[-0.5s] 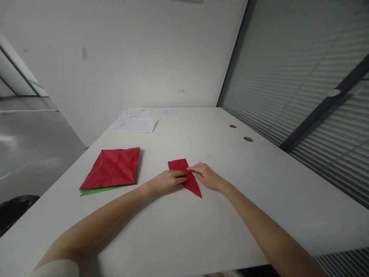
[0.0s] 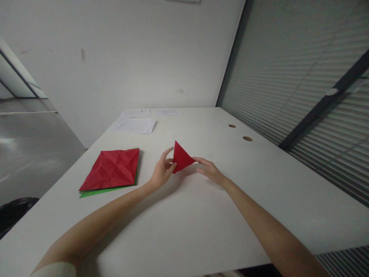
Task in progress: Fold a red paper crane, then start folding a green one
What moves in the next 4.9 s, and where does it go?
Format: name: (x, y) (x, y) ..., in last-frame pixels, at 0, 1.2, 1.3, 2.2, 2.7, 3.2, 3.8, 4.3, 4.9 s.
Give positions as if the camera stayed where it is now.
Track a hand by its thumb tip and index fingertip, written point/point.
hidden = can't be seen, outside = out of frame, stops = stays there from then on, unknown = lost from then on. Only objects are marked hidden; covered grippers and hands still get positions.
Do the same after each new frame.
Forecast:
small red folded origami paper: (182, 158) (185, 170) (185, 170) (188, 172) stops
left hand: (176, 164)/(174, 150) (182, 181)/(184, 177) (183, 185)/(185, 178) (182, 194)/(189, 187) (182, 194)/(189, 187) (179, 185)/(189, 180) (182, 190)/(192, 186) (185, 189)/(193, 184) (185, 192)/(191, 182)
right hand: (195, 170)/(191, 160) (194, 180)/(191, 177) (195, 178)/(193, 179) (191, 167)/(195, 168) stops

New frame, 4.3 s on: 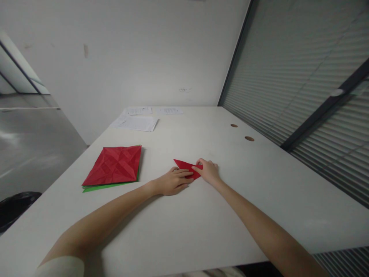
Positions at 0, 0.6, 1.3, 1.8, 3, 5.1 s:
left hand: (187, 186)/(195, 182) (188, 189)/(194, 180) (188, 193)/(194, 180) (189, 193)/(195, 180) (188, 193)/(193, 180) (179, 171)/(179, 159)
right hand: (193, 165)/(197, 166) (193, 165)/(197, 166) (206, 165)/(209, 163) (189, 161)/(192, 171) (204, 166)/(210, 171) outside

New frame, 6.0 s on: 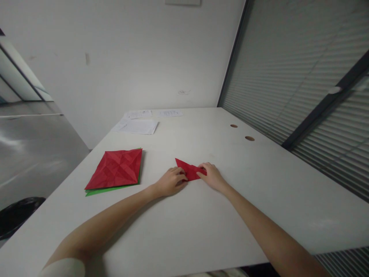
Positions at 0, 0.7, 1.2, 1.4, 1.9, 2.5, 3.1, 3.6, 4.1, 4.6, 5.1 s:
small red folded origami paper: (190, 171) (183, 160) (185, 165) (184, 169) (186, 172) (196, 180) (187, 167) (189, 179) (192, 171) (187, 164) (186, 166)
left hand: (186, 183)/(188, 182) (188, 168)/(182, 157) (189, 171)/(183, 161) (189, 171)/(183, 163) (188, 176)/(187, 162) (189, 168)/(190, 166) (180, 160)/(182, 163) (184, 163)/(189, 168) (187, 170)/(190, 171) (173, 156)/(184, 163) (186, 169)/(186, 168)
right hand: (198, 172)/(197, 170) (187, 177)/(188, 178) (191, 173)/(187, 174) (190, 175)/(189, 178) (192, 173)/(192, 169) (198, 171)/(200, 164) (197, 174)/(190, 172) (194, 166)/(194, 169) (200, 161)/(199, 163) (201, 164)/(198, 164) (195, 165)/(195, 168)

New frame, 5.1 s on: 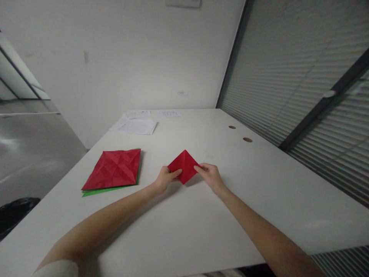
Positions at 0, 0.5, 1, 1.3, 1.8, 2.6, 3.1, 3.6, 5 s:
small red folded origami paper: (184, 167) (191, 173) (184, 176) (184, 176) (190, 178) (186, 175) (186, 174) (190, 175) (191, 176)
left hand: (184, 169)/(184, 169) (183, 167)/(185, 174) (176, 163)/(174, 171) (177, 167)/(177, 164) (187, 190)/(192, 188) (186, 190)/(188, 182) (181, 181)/(182, 182) (187, 199)/(191, 184) (184, 191)/(192, 190)
right hand: (194, 165)/(193, 169) (197, 163)/(195, 168) (193, 166)/(194, 173) (194, 166)/(193, 172) (195, 172)/(192, 173) (200, 182)/(187, 179) (195, 183)/(190, 183) (197, 169)/(196, 173) (195, 171)/(192, 170)

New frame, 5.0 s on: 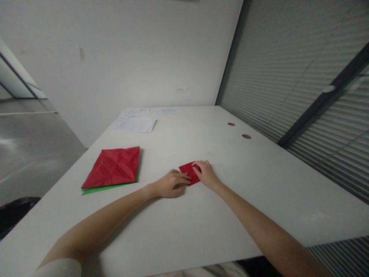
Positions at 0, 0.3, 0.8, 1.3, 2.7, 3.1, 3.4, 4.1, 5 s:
right hand: (194, 168)/(192, 167) (198, 177)/(194, 177) (196, 177)/(195, 179) (192, 175)/(191, 177) (190, 180)/(190, 179) (189, 181)/(189, 179) (190, 181)/(189, 177) (196, 168)/(196, 163) (196, 169)/(196, 166)

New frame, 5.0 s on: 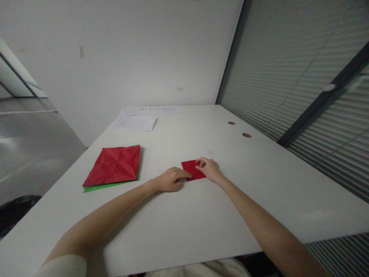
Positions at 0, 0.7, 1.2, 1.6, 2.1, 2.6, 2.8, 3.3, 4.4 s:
left hand: (179, 182)/(193, 179) (181, 183)/(192, 183) (184, 185)/(194, 181) (184, 185)/(194, 181) (187, 184)/(195, 181) (193, 191)/(190, 174) (194, 192)/(191, 175) (193, 190)/(192, 175) (191, 187)/(190, 178)
right hand: (197, 167)/(196, 164) (198, 166)/(197, 164) (197, 165)/(199, 164) (203, 161)/(205, 160) (204, 167)/(200, 171) (197, 168)/(196, 164) (197, 169)/(198, 167) (198, 167)/(196, 161) (193, 173)/(184, 172)

